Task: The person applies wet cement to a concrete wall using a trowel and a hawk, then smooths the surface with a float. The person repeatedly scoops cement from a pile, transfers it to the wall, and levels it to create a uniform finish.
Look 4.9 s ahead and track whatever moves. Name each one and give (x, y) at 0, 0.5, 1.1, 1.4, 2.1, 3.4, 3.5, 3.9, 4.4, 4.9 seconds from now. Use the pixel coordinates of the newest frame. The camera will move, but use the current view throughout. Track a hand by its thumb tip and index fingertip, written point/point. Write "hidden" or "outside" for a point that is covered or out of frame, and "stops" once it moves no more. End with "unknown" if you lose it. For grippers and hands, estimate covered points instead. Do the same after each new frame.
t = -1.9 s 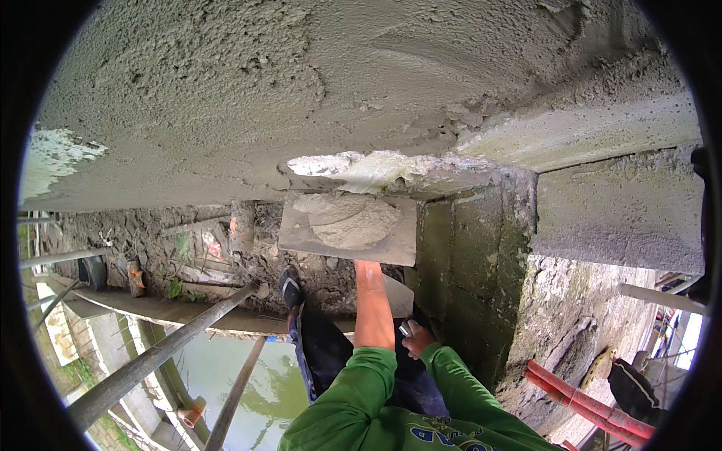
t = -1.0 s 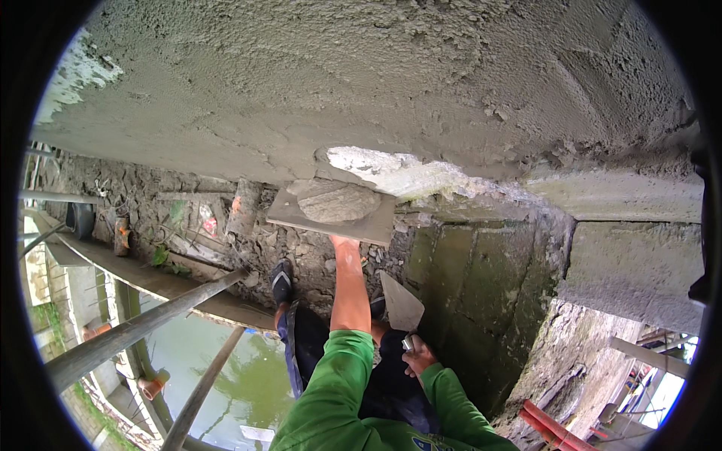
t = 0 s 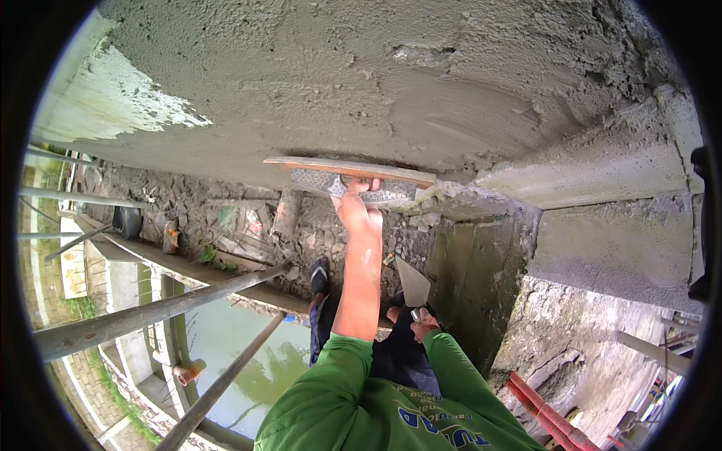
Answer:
rectangular wooden plastering float: (351, 174) (273, 215) (377, 213) (364, 223) (339, 198) (328, 260) (342, 268) (360, 260) (346, 189) (251, 148)
pointed metal trowel: (413, 288) (403, 286) (413, 294) (410, 296) (403, 297) (381, 297) (377, 281) (439, 200) (450, 272) (417, 266)
left hand: (365, 185)/(338, 173) (257, 221)/(267, 198) (369, 211)/(375, 206) (359, 222)/(364, 217) (344, 203)/(329, 195) (316, 272)/(324, 263) (325, 270)/(334, 261) (352, 255)/(360, 248) (354, 191)/(346, 183) (239, 160)/(238, 156)
right hand: (414, 323)/(416, 317) (406, 321)/(410, 317) (413, 325)/(417, 316) (415, 334)/(420, 327) (408, 335)/(411, 326) (433, 336)/(429, 316) (428, 323)/(424, 302) (433, 271)/(444, 252) (433, 333)/(445, 321) (396, 326)/(409, 315)

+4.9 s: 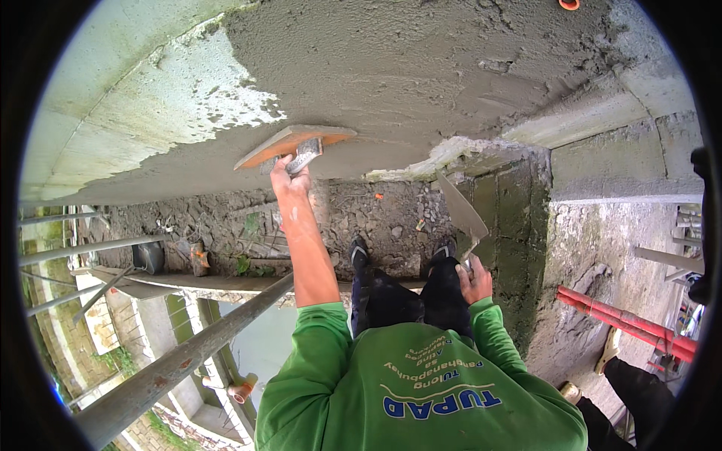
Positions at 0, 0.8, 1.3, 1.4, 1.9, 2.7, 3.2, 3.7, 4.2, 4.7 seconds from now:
rectangular wooden plastering float: (293, 144) (348, 176) (265, 146) (240, 153) (362, 196) (296, 159) (289, 191) (373, 172) (283, 157) (283, 214)
pointed metal trowel: (465, 214) (463, 254) (448, 234) (445, 235) (462, 257) (449, 244) (451, 248) (460, 257) (445, 238) (452, 231)
left hand: (285, 157)/(282, 154) (339, 176)/(341, 174) (258, 151)/(255, 145) (229, 156)/(236, 146) (354, 195)/(362, 191) (296, 165)/(292, 161) (277, 190)/(290, 178) (363, 167)/(371, 164) (289, 159)/(285, 152) (258, 210)/(270, 196)
right hand: (459, 268)/(467, 257) (447, 307)/(459, 298) (435, 287)/(444, 277) (434, 287)/(444, 277) (453, 308)/(462, 302) (441, 292)/(449, 286) (444, 296)/(451, 290) (452, 307)/(460, 301) (438, 289)/(446, 280) (448, 286)/(458, 272)

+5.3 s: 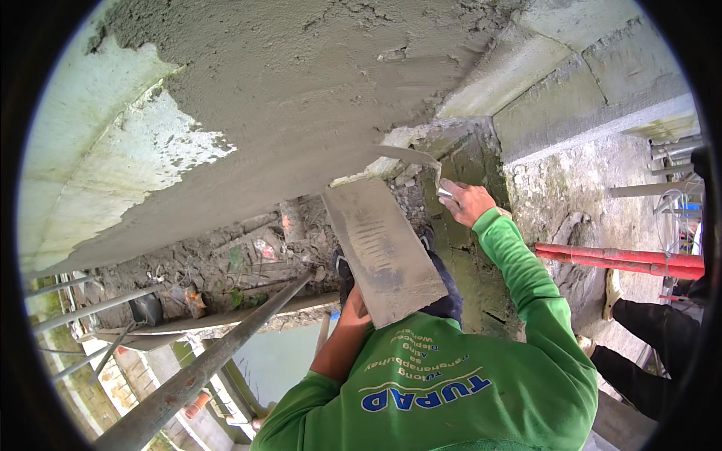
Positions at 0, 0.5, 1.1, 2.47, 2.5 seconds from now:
rectangular wooden plastering float: (382, 250) (369, 179) (257, 143) (218, 216) (215, 223)
pointed metal trowel: (411, 157) (460, 228) (438, 221) (433, 258) (432, 257)
left hand: (370, 247)/(387, 241) (371, 178)/(366, 174) (252, 147)/(253, 138) (214, 221)/(215, 216) (214, 222)/(214, 217)
right hand: (446, 202)/(445, 182) (460, 277)/(468, 263) (440, 270)/(446, 257) (423, 304)/(433, 297) (423, 306)/(433, 299)

